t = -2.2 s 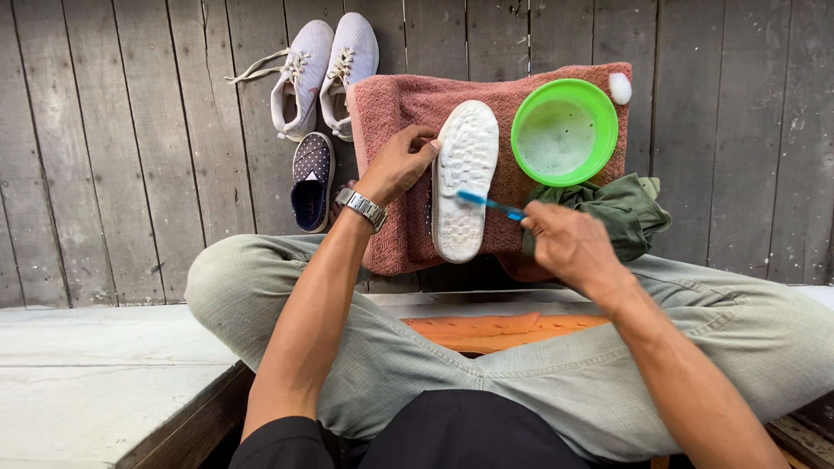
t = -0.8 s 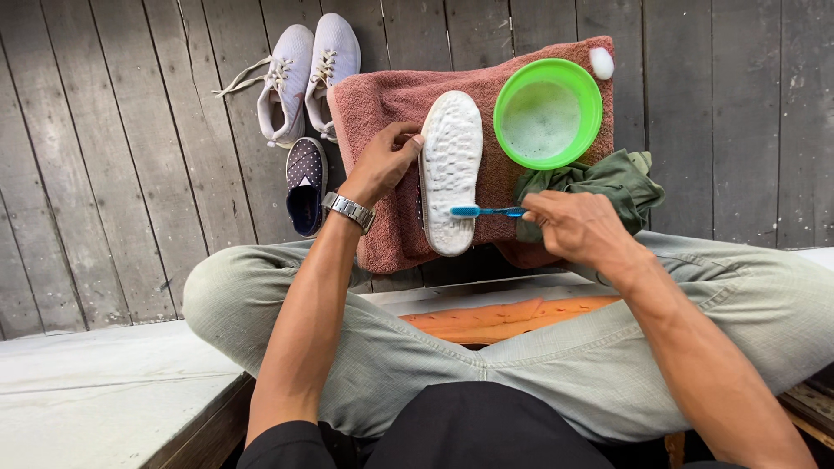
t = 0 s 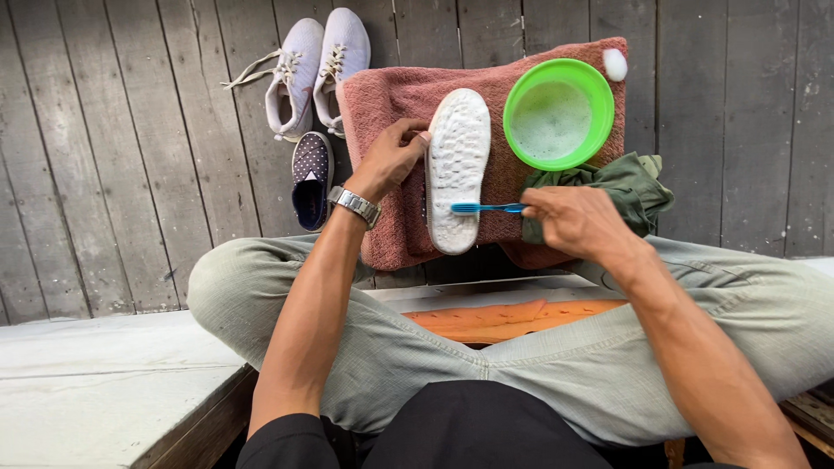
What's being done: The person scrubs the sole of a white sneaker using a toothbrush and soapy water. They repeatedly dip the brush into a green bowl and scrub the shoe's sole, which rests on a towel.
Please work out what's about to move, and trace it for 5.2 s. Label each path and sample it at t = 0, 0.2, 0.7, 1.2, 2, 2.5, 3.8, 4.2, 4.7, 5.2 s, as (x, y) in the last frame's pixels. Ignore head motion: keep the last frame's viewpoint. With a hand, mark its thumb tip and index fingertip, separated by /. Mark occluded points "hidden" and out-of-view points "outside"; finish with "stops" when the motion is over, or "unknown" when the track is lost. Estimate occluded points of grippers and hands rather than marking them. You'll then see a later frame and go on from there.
blue toothbrush: (493, 207) (497, 216) (481, 218) (496, 216) (484, 217) (497, 218) (499, 220) (501, 212) (492, 228) (489, 218)
right hand: (540, 209)/(518, 210) (545, 215)/(529, 212) (536, 217)/(514, 218) (549, 215)/(527, 215) (536, 215)/(516, 215) (547, 215)/(528, 212) (553, 215)/(534, 217) (555, 204)/(542, 207) (538, 207)/(518, 213) (536, 200)/(525, 214)

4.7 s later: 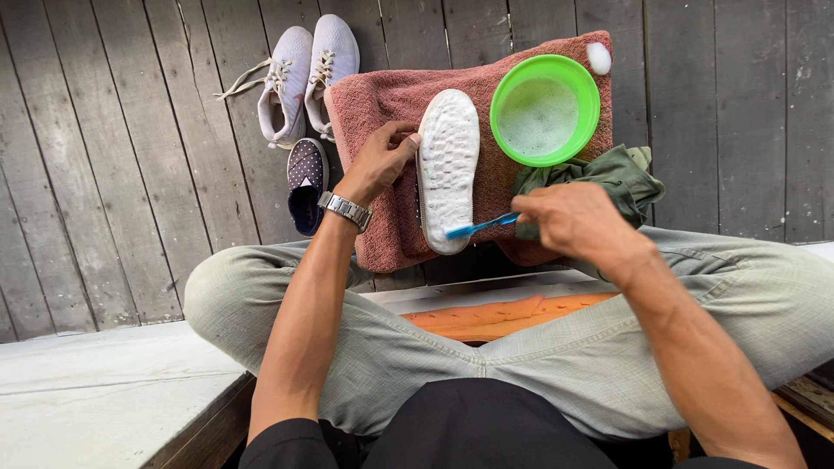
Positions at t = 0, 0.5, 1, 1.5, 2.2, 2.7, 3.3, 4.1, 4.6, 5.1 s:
blue toothbrush: (486, 225) (482, 216) (489, 206) (478, 225) (487, 215) (478, 233) (484, 192) (475, 188) stops
left hand: (422, 138)/(416, 129) (419, 136)/(416, 126) (418, 136)/(415, 126) (419, 135)/(415, 124) (419, 135)/(416, 127) (371, 141)/(378, 114) (358, 155)/(383, 117) (363, 156)/(384, 118) (370, 161)/(388, 135) (441, 260)/(412, 208)
right hand: (530, 203)/(511, 210) (527, 197)/(518, 210) (540, 196)/(528, 202) (529, 211)/(523, 219) (537, 212)/(523, 213) (525, 228)/(514, 232) (527, 195)/(527, 201) (518, 191)/(511, 203) (511, 197)/(522, 203) (512, 199)/(519, 210)

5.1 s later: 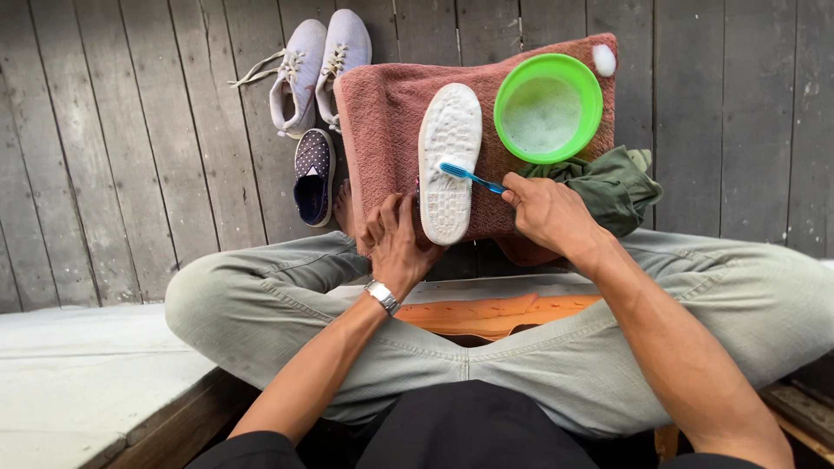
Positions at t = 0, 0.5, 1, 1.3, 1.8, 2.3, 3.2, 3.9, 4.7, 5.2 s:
blue toothbrush: (474, 179) (476, 178) (475, 147) (465, 141) (466, 142) (462, 164) (442, 190) (470, 169) (454, 176) (474, 176)
polka-dot sneaker with white sole: (448, 164) (449, 162) (441, 140) (427, 129) (431, 132) (420, 156) (403, 181) (405, 172) stops
left hand: (438, 249)/(412, 197) (446, 235)/(419, 188) (441, 207)/(397, 155) (377, 187)/(375, 143) (375, 141)/(392, 131) (353, 143)/(386, 139) (349, 179)/(362, 178) (355, 160)/(373, 159) (355, 157)/(370, 158) (353, 154)/(369, 154)
right hand: (509, 191)/(517, 203) (510, 190)/(514, 200) (505, 169)/(507, 182) (491, 163)/(491, 174) (491, 167)/(492, 178) (487, 191)/(489, 199) (463, 211)/(462, 224) (486, 195)/(483, 206) (475, 205)/(472, 217) (490, 205)/(483, 216)

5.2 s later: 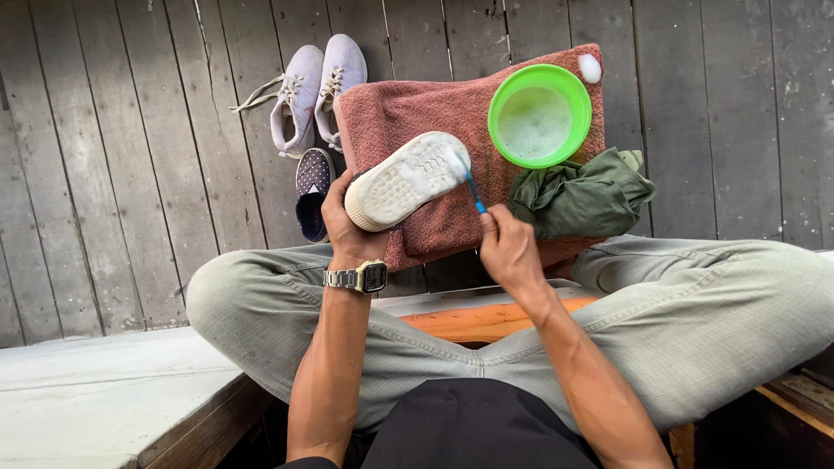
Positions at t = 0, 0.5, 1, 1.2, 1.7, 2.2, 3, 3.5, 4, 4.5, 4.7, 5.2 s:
blue toothbrush: (472, 188) (449, 192) (466, 175) (441, 192) (473, 189) (438, 224) (439, 213) (440, 229) (559, 135) (611, 123) stops
right hand: (488, 215)/(483, 226) (471, 218)/(466, 231) (479, 196)/(470, 210) (461, 215)/(453, 229) (486, 211)/(476, 228) (448, 251)/(437, 270) (454, 236)/(444, 257) (453, 262)/(442, 281) (565, 175)/(547, 196) (630, 144)/(617, 157) (623, 144)/(613, 154) (619, 151)/(621, 152)

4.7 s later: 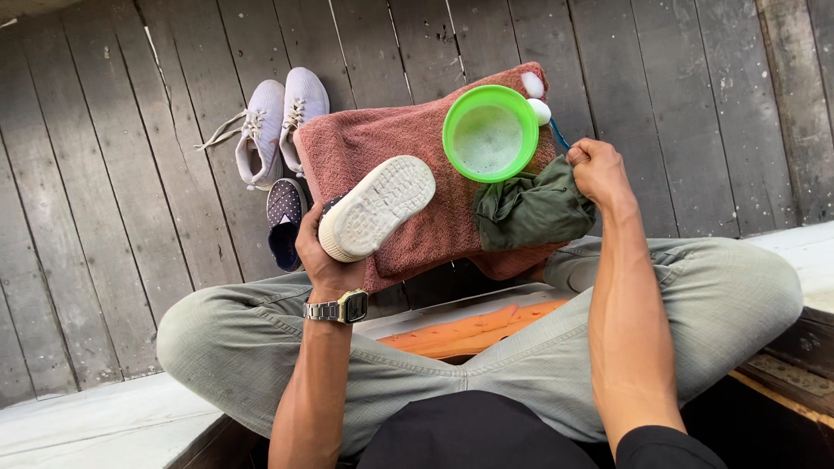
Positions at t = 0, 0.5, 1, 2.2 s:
right hand: (573, 147)/(565, 158) (570, 154)/(572, 155) (573, 155)/(577, 157) (576, 155)/(589, 159)

